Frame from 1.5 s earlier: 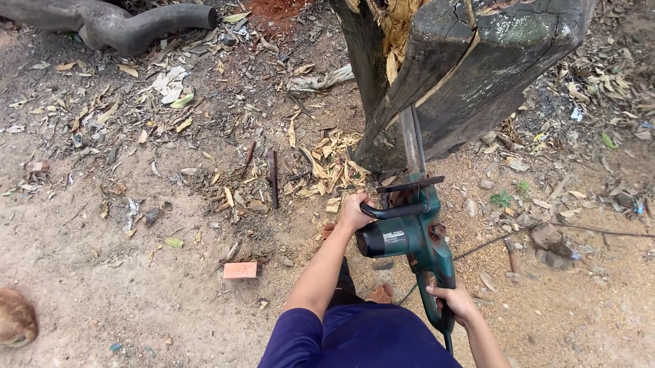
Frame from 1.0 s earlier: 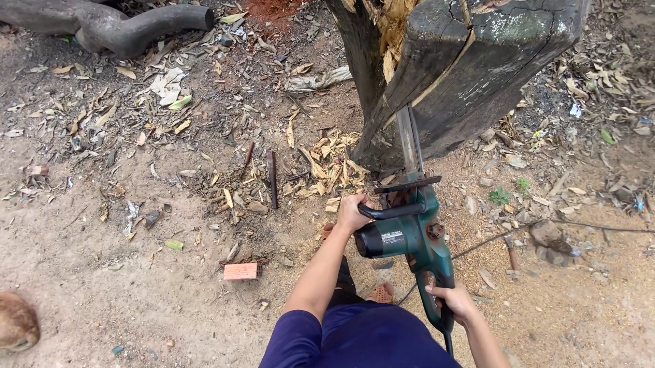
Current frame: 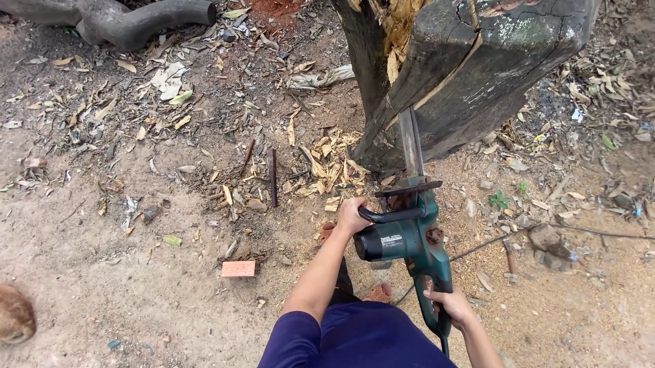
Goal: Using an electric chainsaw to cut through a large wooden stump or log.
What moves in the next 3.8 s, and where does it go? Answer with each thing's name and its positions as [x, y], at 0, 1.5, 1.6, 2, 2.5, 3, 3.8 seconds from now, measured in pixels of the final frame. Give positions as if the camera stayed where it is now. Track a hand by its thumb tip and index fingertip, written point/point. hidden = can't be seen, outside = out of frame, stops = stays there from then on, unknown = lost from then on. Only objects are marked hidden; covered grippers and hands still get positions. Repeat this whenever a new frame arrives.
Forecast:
green electric chainsaw: [418, 229] [418, 207] [417, 211] [416, 218] [422, 216] [414, 208] [417, 207]
left hand: [367, 206]/[362, 214] [371, 186]/[366, 191] [368, 194]/[362, 197] [371, 199]/[365, 200] [377, 190]/[371, 198] [378, 193]/[373, 182] [356, 187]/[355, 191]
right hand: [423, 294]/[433, 293] [423, 269]/[430, 274] [422, 276]/[429, 276] [424, 281]/[431, 283] [428, 278]/[433, 280] [424, 264]/[431, 268] [455, 249]/[433, 269]

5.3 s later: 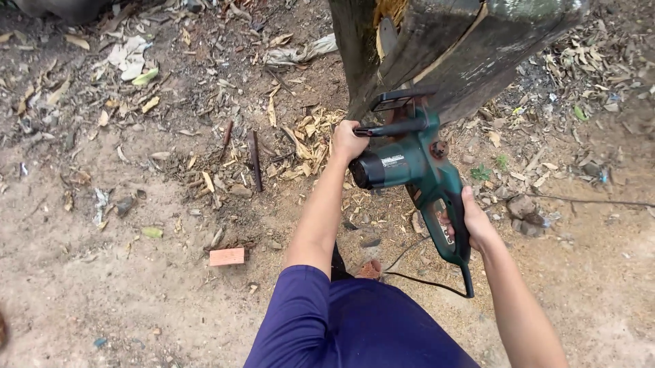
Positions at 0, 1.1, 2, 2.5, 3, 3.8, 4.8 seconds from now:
green electric chainsaw: [420, 153] [413, 157] [417, 178] [420, 193] [424, 191] [421, 187] [411, 264]
left hand: [368, 135]/[364, 138] [362, 140]/[359, 142] [369, 167]/[361, 165] [430, 165]/[420, 168] [433, 157]/[423, 154] [434, 159]/[417, 159] [409, 268]/[396, 252]
right hand: [467, 184]/[445, 216] [458, 190]/[433, 215] [458, 216]/[437, 237] [451, 218]/[428, 225] [421, 210]/[407, 234] [467, 217]/[438, 241] [447, 307]/[445, 303]

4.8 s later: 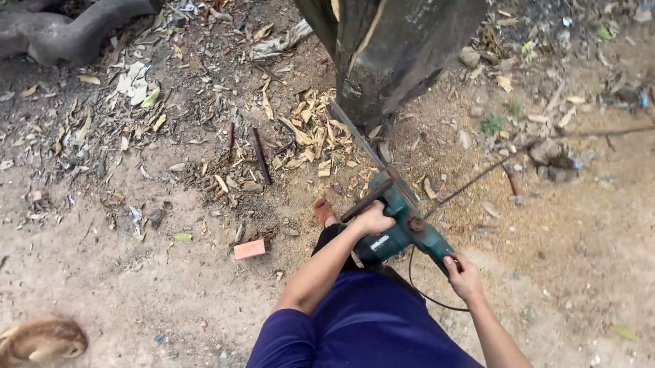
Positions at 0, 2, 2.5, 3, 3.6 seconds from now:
green electric chainsaw: [401, 220] [252, 247] [264, 264] [281, 274] [273, 280]
left hand: [392, 222]/[382, 210] [253, 256]/[254, 261] [267, 272]/[271, 275] [287, 280]/[290, 283] [274, 284]/[276, 300]

